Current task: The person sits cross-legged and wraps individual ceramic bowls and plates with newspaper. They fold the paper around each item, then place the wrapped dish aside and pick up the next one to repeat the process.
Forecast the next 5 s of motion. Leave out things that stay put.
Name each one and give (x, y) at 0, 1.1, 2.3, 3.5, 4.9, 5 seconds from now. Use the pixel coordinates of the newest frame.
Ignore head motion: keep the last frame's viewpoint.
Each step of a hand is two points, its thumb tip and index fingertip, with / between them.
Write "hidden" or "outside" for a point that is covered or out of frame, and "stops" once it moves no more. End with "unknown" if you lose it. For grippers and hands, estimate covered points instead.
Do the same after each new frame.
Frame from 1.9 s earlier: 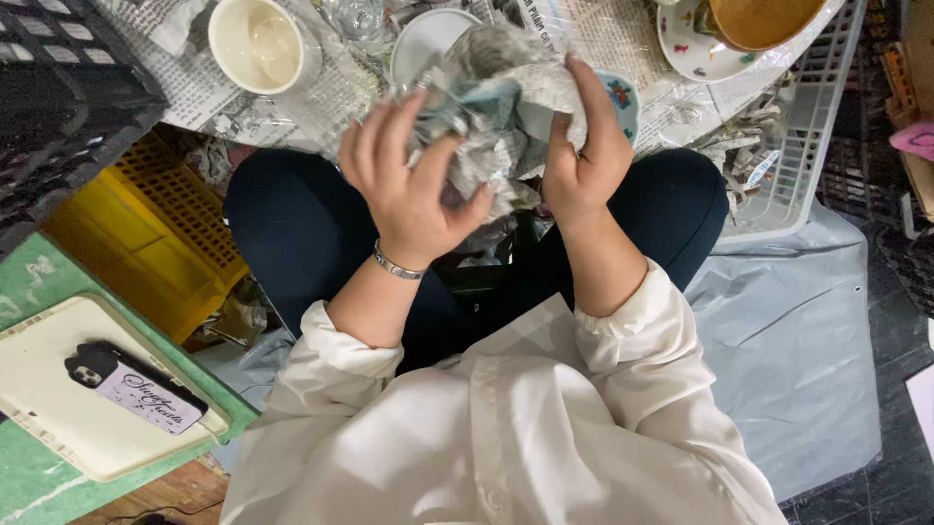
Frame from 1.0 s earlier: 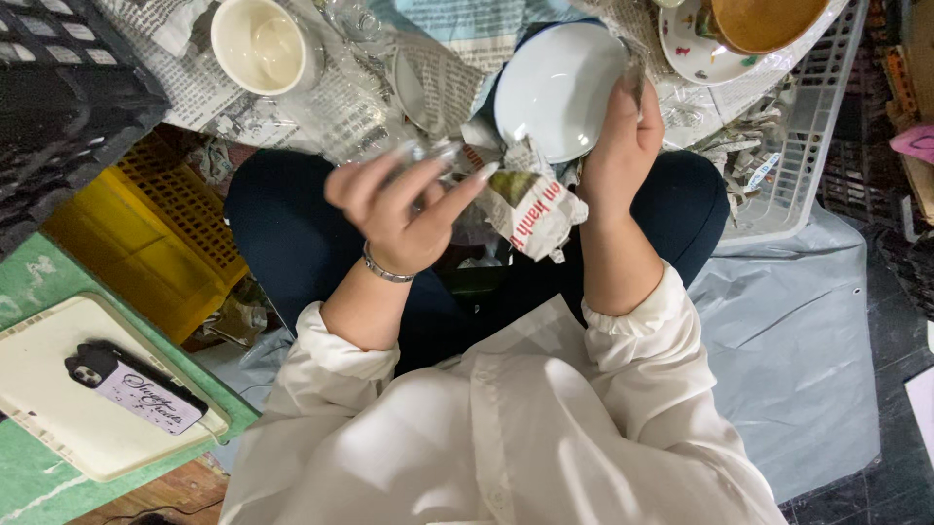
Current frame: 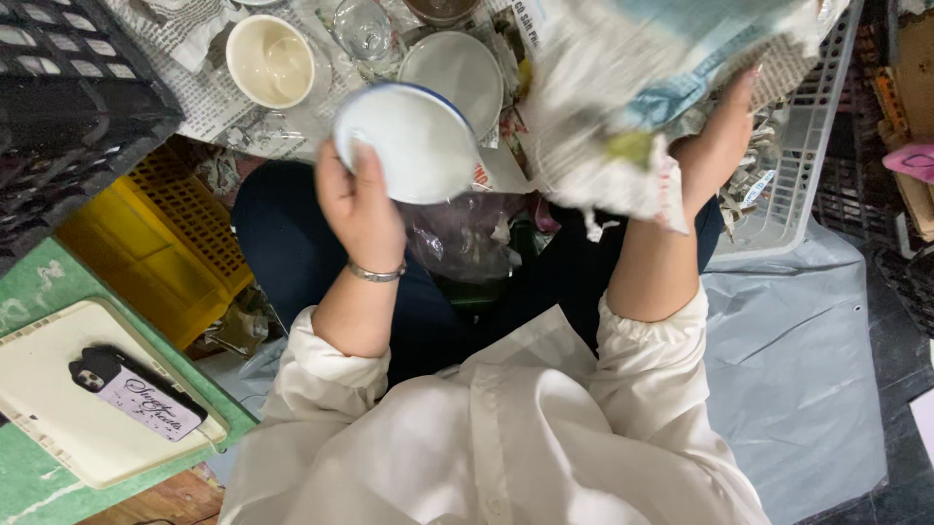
newspaper sheet with blue patch and red headline: (642, 95) (642, 190) (624, 322) (583, 273) (586, 357) (585, 340)
white bowl with blue rim: (406, 143) (263, 87) stops
left hand: (365, 146)/(362, 129) (216, 150)/(139, 137) (566, 405)/(575, 400) (424, 274)/(420, 261) (558, 399)/(587, 338) (541, 377)/(571, 325)
right hand: (755, 76)/(707, 60) (725, 229)/(741, 201) (711, 299)/(700, 313) (761, 303)/(768, 295) (615, 333)/(615, 316) (608, 343)/(628, 309)

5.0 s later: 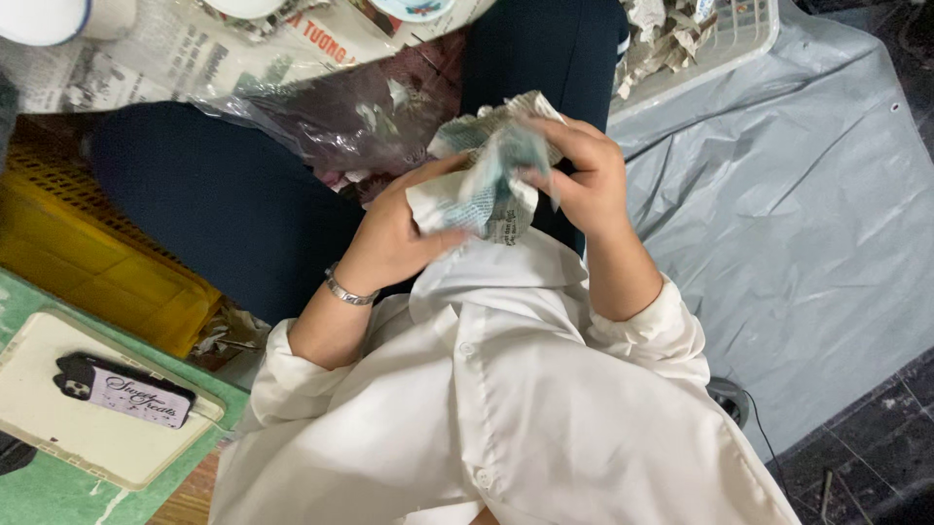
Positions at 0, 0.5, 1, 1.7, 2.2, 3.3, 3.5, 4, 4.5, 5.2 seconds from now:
newspaper sheet with blue patch and red headline: (489, 175) (429, 181) (437, 144) (519, 170) (537, 211) (533, 155) (527, 141) (537, 143) (532, 116) (541, 112)
left hand: (448, 225)/(455, 156) (387, 193)/(397, 159) (420, 160)/(427, 139) (488, 149)/(501, 112) (472, 225)/(484, 223) (488, 154)/(495, 138) (483, 129)/(490, 123) (480, 123)/(437, 84) (543, 187)/(551, 102) (565, 204)/(580, 121)
right hand: (526, 177)/(531, 130) (628, 94)/(632, 62) (627, 91)/(646, 55) (588, 182)/(580, 180) (588, 208)/(600, 205) (582, 140)/(579, 140) (585, 140)/(581, 139) (593, 98)/(583, 134) (593, 101)/(596, 104) (600, 18)/(603, 24)

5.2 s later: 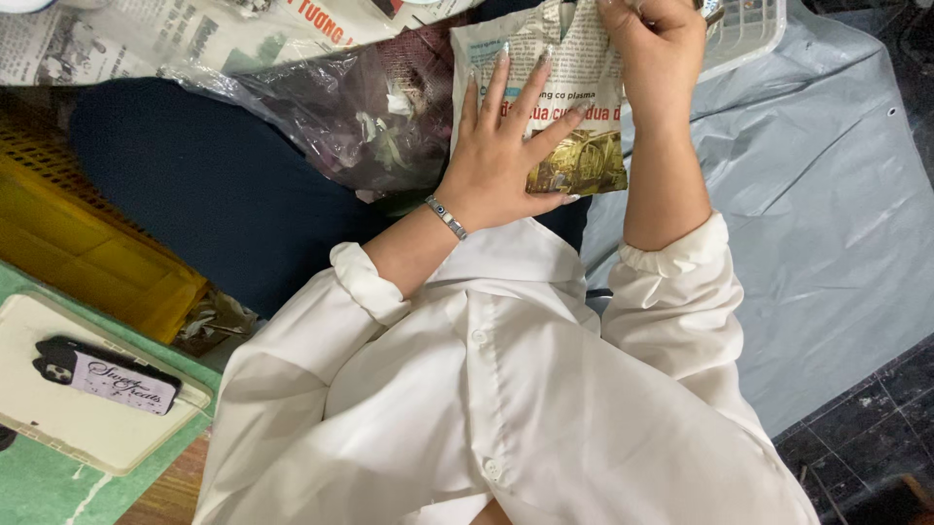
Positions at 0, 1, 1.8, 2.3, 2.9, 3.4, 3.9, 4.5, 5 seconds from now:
newspaper sheet with blue patch and red headline: (543, 102) (538, 104) (550, 154) (552, 155) (553, 132) (567, 133) (570, 134) (559, 150) (575, 119)
left hand: (565, 198)/(583, 113) (561, 202)/(579, 112) (475, 235)/(524, 152) (490, 170)/(508, 164) (482, 128)/(487, 130) (498, 171)/(489, 146) (486, 159)/(459, 160) (528, 197)/(534, 130) (554, 190)/(532, 120)
right hand: (607, 4)/(610, 11) (680, 38)/outside (604, 182)/(597, 167) (606, 186)/(607, 167) (622, 134)/(610, 125) (635, 129)/(633, 116) (641, 131)/(638, 122) (623, 159)/(636, 141) (580, 160)/(591, 144)

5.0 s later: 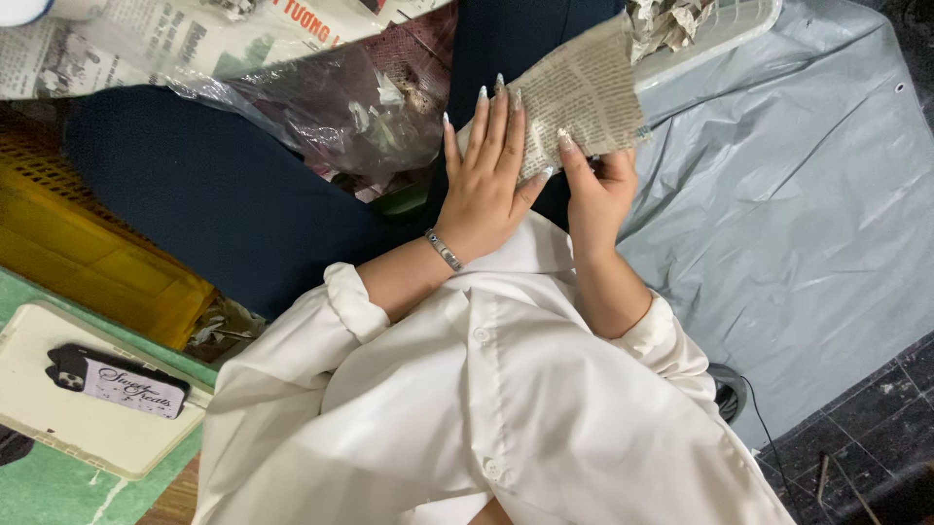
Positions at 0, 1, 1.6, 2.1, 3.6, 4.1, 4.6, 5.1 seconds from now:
newspaper sheet with blue patch and red headline: (562, 102) (533, 109) (489, 92) outside outside outside stops
left hand: (544, 176)/(518, 105) (505, 137)/(490, 146) (457, 131)/(420, 70) (112, 12)/(156, 32) outside/(233, 19) outside/(228, 16) outside/(231, 35) outside/(221, 24)
right hand: (569, 145)/(580, 128) (560, 126)/(576, 136) (521, 115)/(528, 102) outside (173, 27)/outside unknown

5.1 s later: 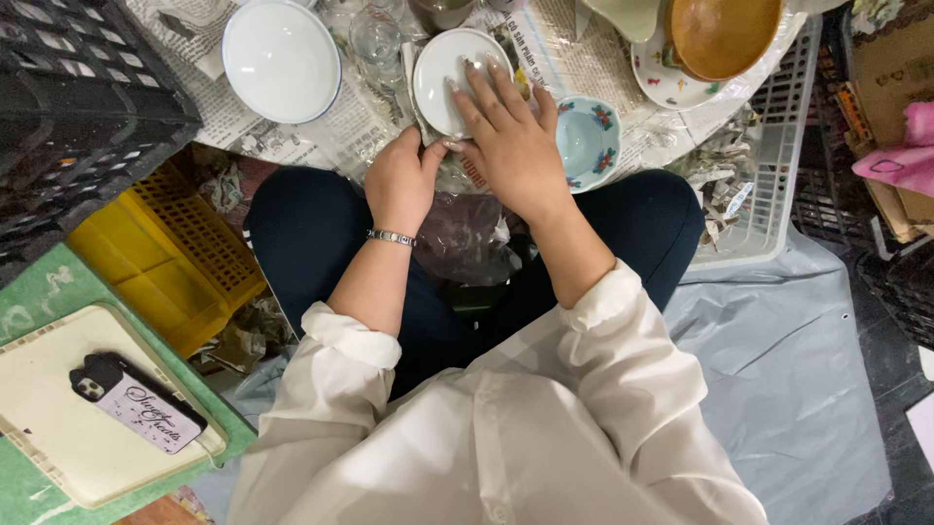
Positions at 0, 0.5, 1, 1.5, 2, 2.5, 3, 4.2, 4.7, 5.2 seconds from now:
newspaper sheet with blue lettering: hidden hidden hidden outside outside outside outside (440, 121) (424, 143) (409, 124)
left hand: (446, 140)/(421, 151) (450, 142)/(421, 154) (476, 163)/(442, 179) (501, 191)/(479, 192) (498, 198)/(476, 194) (501, 199)/(482, 192) (499, 209)/(484, 197) (402, 143)/(463, 105) (386, 106)/(453, 76) (399, 83)/(458, 65)
right hand: (462, 148)/(459, 90) (464, 146)/(457, 93) (569, 30)/outside unknown

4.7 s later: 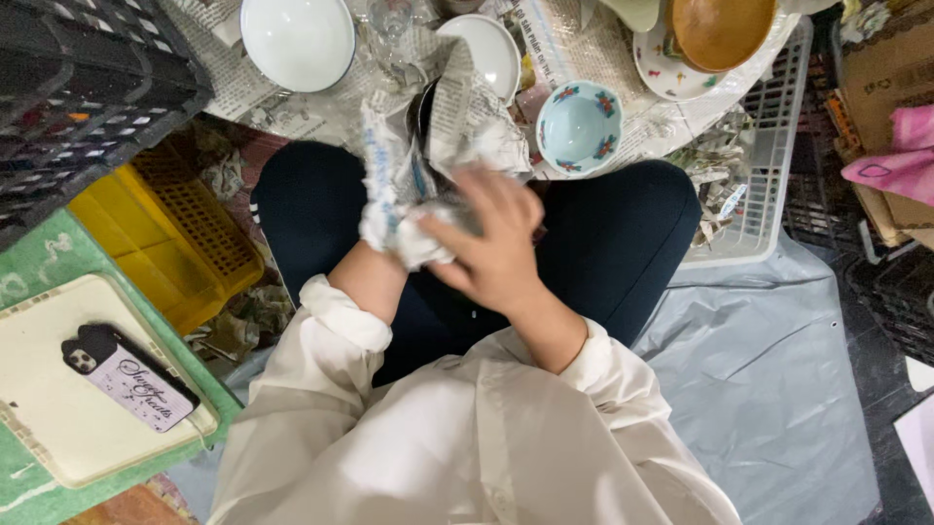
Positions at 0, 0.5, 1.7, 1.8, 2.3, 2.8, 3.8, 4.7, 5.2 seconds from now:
newspaper sheet with blue lettering: (435, 160) (421, 141) (466, 118) (467, 109) (471, 120) (502, 146) (500, 174) (666, 291) (625, 293)
glossy black dish: (428, 120) (422, 111) (451, 128) (464, 129) (477, 120) (709, 28) hidden hidden hidden
left hand: (397, 124)/(462, 97) (411, 102)/(467, 87) (426, 94)/(465, 89) (425, 96)/(463, 91) (427, 102)/(460, 103) (430, 110)/(460, 107) (439, 134)/(462, 138) (648, 405)/(678, 386) (589, 304)/(612, 246)
right hand: (432, 253)/(426, 213) (462, 190)/(482, 142) (468, 198)/(471, 166) (473, 192)/(487, 140) (494, 182)/(501, 156) (709, 78)/(714, 67) (650, 89)/(701, 63) (690, 304)/(680, 297) (686, 315)/(685, 304)

